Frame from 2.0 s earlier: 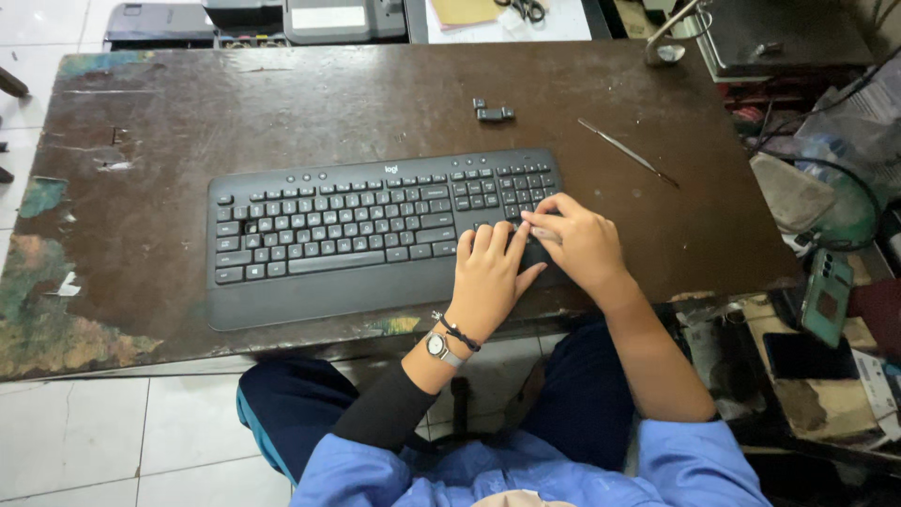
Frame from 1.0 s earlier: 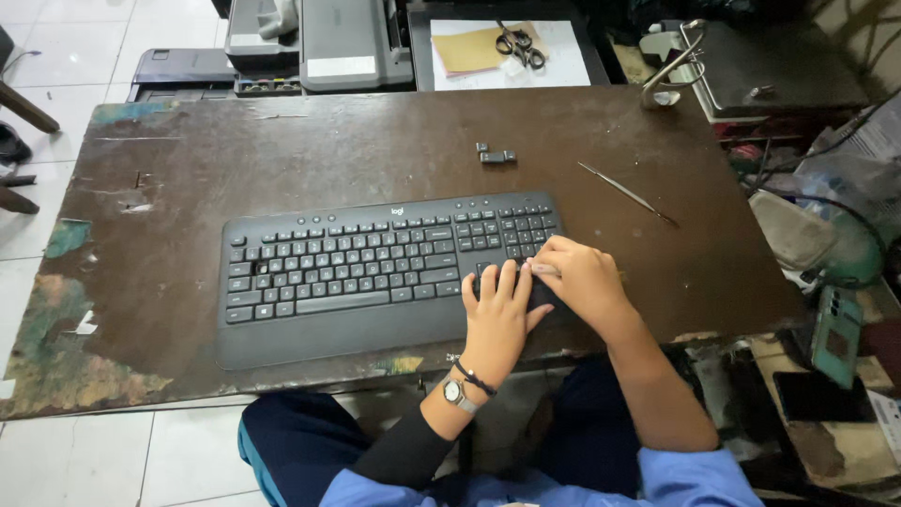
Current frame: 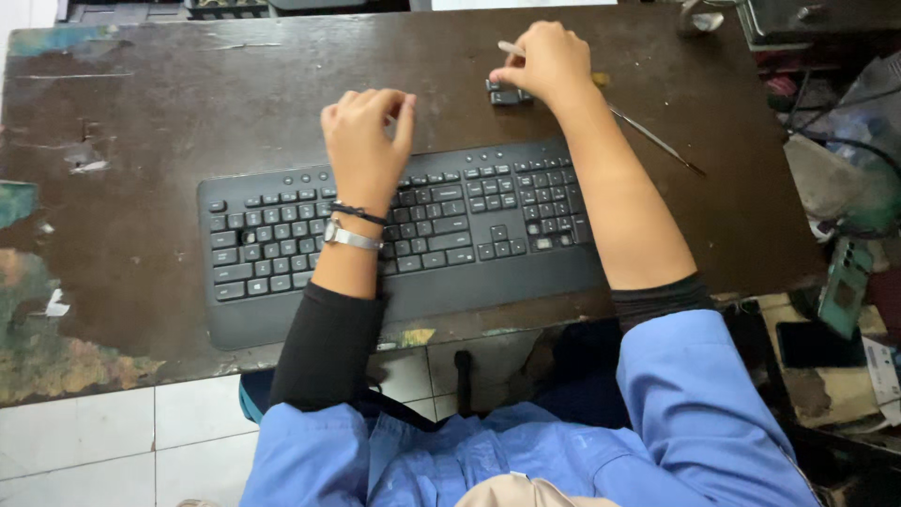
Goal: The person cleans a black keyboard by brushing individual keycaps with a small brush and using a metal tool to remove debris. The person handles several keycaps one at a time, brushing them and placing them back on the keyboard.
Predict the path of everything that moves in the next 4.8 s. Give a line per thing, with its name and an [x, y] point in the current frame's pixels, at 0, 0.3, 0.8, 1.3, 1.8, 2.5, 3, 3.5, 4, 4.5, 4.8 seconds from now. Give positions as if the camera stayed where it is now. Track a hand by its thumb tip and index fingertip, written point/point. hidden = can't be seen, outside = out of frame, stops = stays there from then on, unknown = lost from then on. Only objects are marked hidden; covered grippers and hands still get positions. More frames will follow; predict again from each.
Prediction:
small white-handled brush: [515, 49] [502, 50] [511, 114] [546, 141] [579, 142] [571, 153] [528, 182] [547, 156] [549, 159] [536, 168] [537, 165]
small black keycap: [486, 101] [482, 110] [473, 127] [496, 150] [500, 157] [496, 159] [479, 145] [474, 148] [478, 142] [477, 150] [473, 140]
left hand: [410, 101]/[411, 112] [414, 103]/[411, 114] [469, 145]/[471, 125] [496, 165]/[503, 138] [503, 173]/[506, 148] [503, 171]/[497, 147] [485, 161]/[479, 135] [493, 161]/[489, 136] [480, 152]/[483, 123] [488, 157]/[486, 132] [479, 155]/[482, 121]
right hand: [489, 80]/[514, 73] [483, 85]/[502, 76] [485, 135]/[486, 124] [507, 149]/[508, 139] [592, 121]/[540, 147] [560, 146]/[544, 161] [500, 191]/[504, 188] [521, 153]/[522, 158] [519, 151]/[527, 158] [504, 162]/[511, 170] [504, 163]/[511, 168]

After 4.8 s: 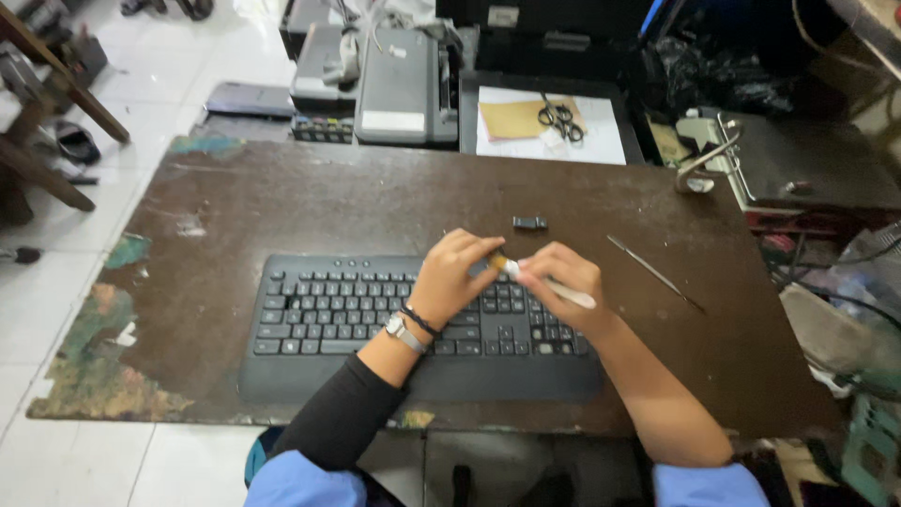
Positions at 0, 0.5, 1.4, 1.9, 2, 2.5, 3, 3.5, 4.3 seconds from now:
small white-handled brush: [543, 282] [547, 268] [568, 258] [547, 272] [550, 269] [549, 268] [565, 263] [561, 261] [554, 276]
right hand: [516, 277]/[521, 281] [527, 262]/[531, 267] [548, 249]/[551, 258] [525, 266]/[530, 272] [529, 262]/[533, 268] [527, 259]/[531, 268] [545, 255]/[546, 265] [541, 251]/[546, 263] [529, 267]/[532, 284]

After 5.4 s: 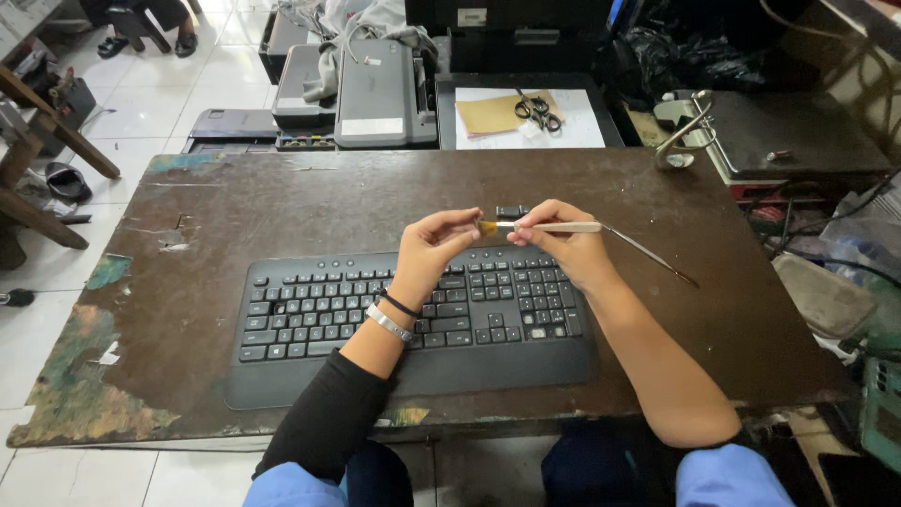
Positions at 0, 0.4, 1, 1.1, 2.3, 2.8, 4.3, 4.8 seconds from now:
small white-handled brush: [541, 227] [547, 226] [556, 224] [556, 223] [558, 229] [558, 230] [554, 233] [562, 232]
small black keycap: [476, 224] [482, 226] [486, 228] stops
left hand: [482, 236]/[474, 208] [486, 238]/[481, 211] [488, 242]/[484, 217] [487, 243]/[483, 219] [492, 243]/[491, 222] [492, 244]/[493, 223] [485, 235]/[482, 215] [489, 243]/[486, 222]
right hand: [515, 231]/[520, 221] [520, 230]/[526, 221] [523, 229]/[530, 219] [526, 227]/[532, 219] [528, 227]/[535, 227] [529, 229]/[538, 233] [527, 229]/[538, 236] [537, 225]/[543, 237]

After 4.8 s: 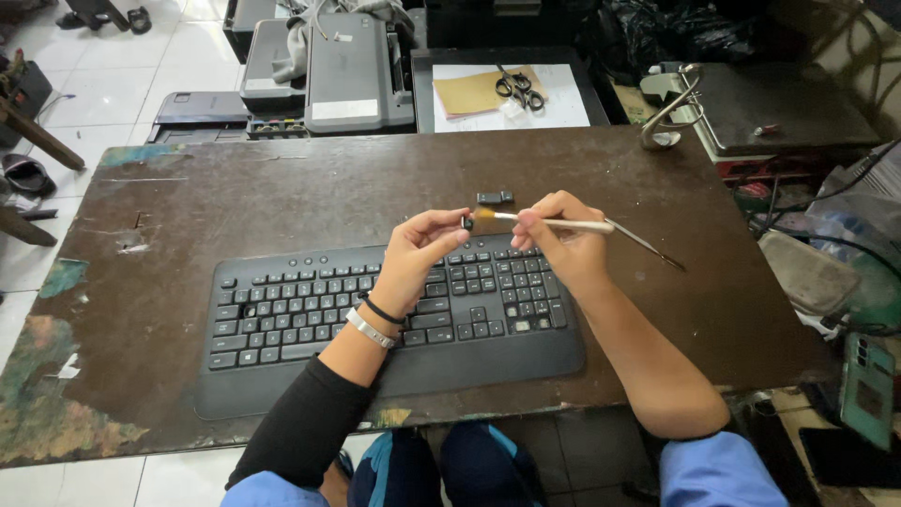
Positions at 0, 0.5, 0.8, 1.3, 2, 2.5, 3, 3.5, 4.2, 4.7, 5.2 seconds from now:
small white-handled brush: [543, 221] [527, 230] [547, 217] [535, 223] [534, 219] [515, 237] [533, 246] [542, 265] [530, 290] [556, 310] [547, 324]
small black keycap: [466, 223] [466, 224] [462, 216] [467, 223] [471, 227] [468, 223] [503, 254] [501, 263] [498, 293] [519, 310] hidden
left hand: [468, 234]/[465, 211] [472, 237]/[467, 213] [461, 224]/[463, 199] [468, 231]/[470, 208] [475, 235]/[475, 214] [473, 232]/[471, 209] [500, 269]/[506, 247] [498, 275]/[486, 240] [481, 309]/[485, 273] [530, 355]/[508, 300] [539, 365]/[515, 304]
right hand: [517, 214]/[524, 228] [496, 227]/[505, 239] [527, 212]/[530, 222] [509, 219]/[518, 231] [509, 214]/[519, 228] [488, 234]/[504, 246] [509, 266]/[505, 238] [508, 271]/[503, 261] [507, 299]/[503, 283] [521, 315]/[515, 303] [524, 316]/[518, 309]

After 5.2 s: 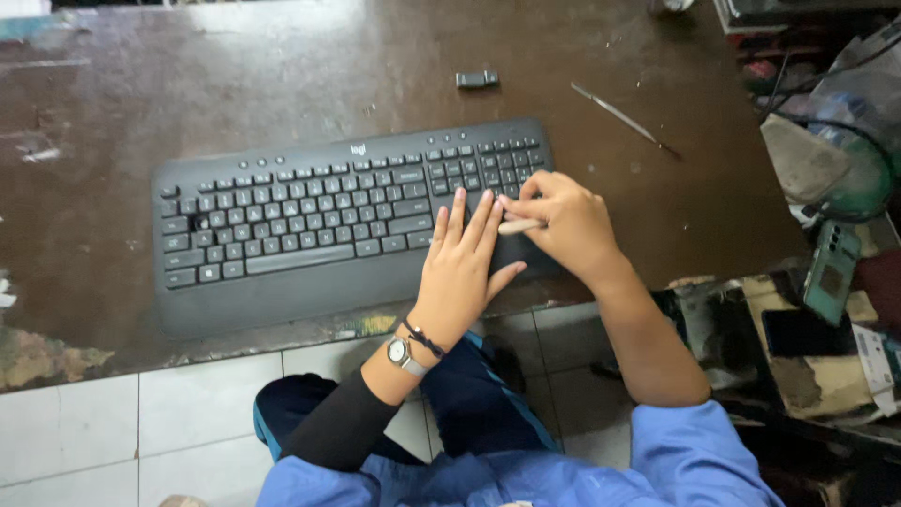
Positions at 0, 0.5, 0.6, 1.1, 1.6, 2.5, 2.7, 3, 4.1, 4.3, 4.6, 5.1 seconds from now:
small white-handled brush: [535, 224] [515, 220] [516, 216] [616, 39] [585, 71] [567, 74] [527, 107] [531, 125] [519, 137] [519, 143] [521, 139] [509, 114]
small black keycap: [491, 79] [491, 79] [491, 79] [491, 79] [488, 74] [441, 123] [449, 117] [449, 119] [445, 120] [444, 120] [446, 123] [432, 97]
left hand: [526, 266]/[502, 203] [526, 266]/[498, 203] [524, 265]/[497, 203] [462, 104]/[464, 77] [489, 79]/[487, 70] [443, 139]/[441, 108] [447, 128]/[454, 101] [445, 127]/[454, 104] [442, 125]/[446, 100] [444, 129]/[448, 105] [443, 131]/[447, 108] [428, 109]/[434, 90]
right hand: [510, 217]/[504, 209] [509, 215]/[512, 221] [515, 216]/[516, 216] [596, 26]/[572, 38] [567, 55]/[555, 69] [557, 54]/[541, 71] [498, 110]/[499, 107] [490, 127]/[495, 122] [485, 140]/[486, 132] [482, 145]/[481, 138] [489, 139]/[490, 132] [478, 109]/[466, 105]

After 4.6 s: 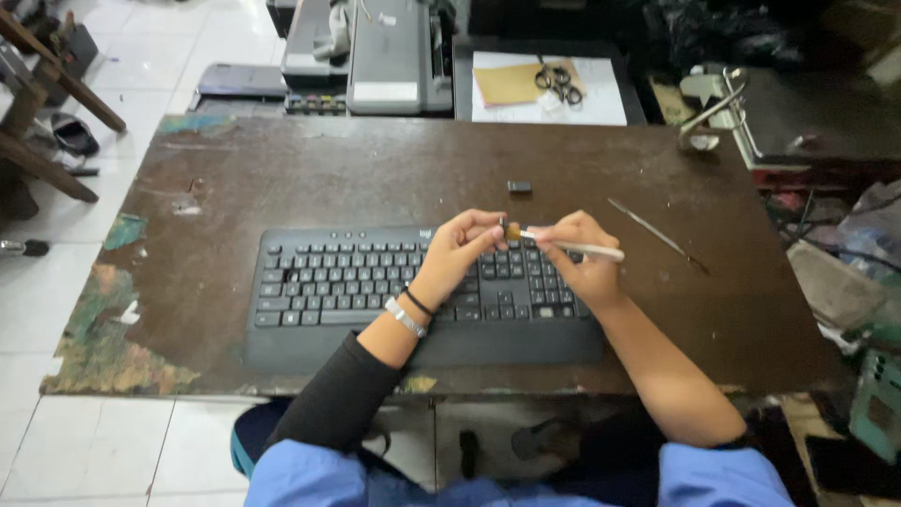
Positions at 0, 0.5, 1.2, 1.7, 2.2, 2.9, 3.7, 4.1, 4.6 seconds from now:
small white-handled brush: [565, 244] [557, 224] [565, 233] [562, 237] [564, 235] [564, 238] [564, 229] [567, 233] [565, 242]
small black keycap: [504, 224] [495, 204] [502, 218] stops
left hand: [501, 230]/[505, 213] [491, 213]/[496, 198] [499, 230]/[503, 211] stops
right hand: [538, 241]/[539, 236] [532, 218]/[522, 214] [541, 228]/[535, 228] [534, 234]/[528, 231] [538, 233]/[530, 232] [538, 243]/[529, 243] [538, 226]/[529, 221] [539, 230]/[528, 223] [530, 238]/[521, 236]

